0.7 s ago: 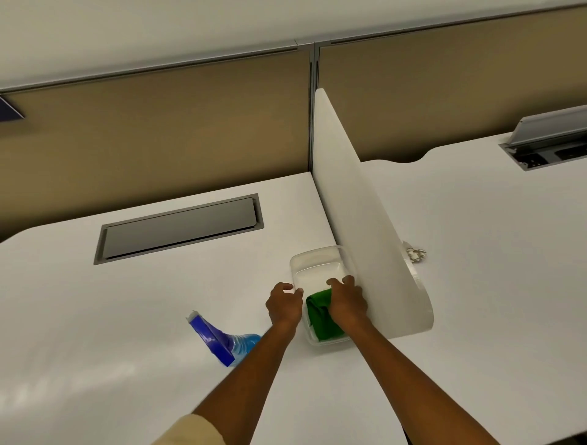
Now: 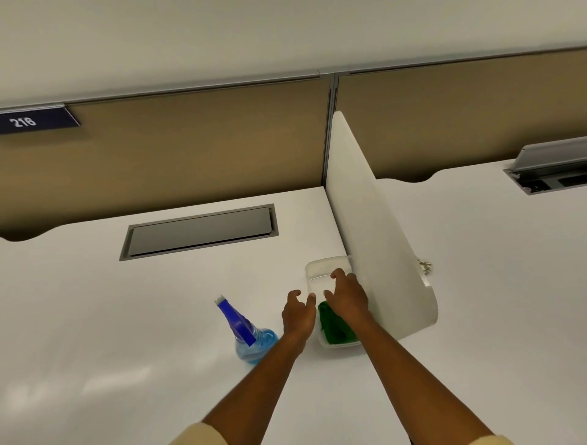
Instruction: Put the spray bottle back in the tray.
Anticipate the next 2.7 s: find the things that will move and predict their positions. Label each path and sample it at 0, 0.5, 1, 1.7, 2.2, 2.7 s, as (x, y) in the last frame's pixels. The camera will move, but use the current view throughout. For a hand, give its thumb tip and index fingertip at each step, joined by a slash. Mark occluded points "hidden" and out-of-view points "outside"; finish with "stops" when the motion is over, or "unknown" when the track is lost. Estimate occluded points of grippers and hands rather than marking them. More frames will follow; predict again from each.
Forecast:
blue spray bottle: (251, 339) (251, 339) (249, 339) (312, 244) (331, 267) (331, 265)
left hand: (310, 292)/(299, 289) (326, 333)/(308, 300) (304, 355)/(291, 332) (314, 338)/(302, 303) (314, 328)/(307, 295) (315, 329)/(306, 295)
right hand: (325, 290)/(334, 273) (263, 330)/(259, 279) (227, 344)/(238, 319) (296, 231)/(305, 214) (322, 257)/(331, 241) (324, 260)/(340, 246)

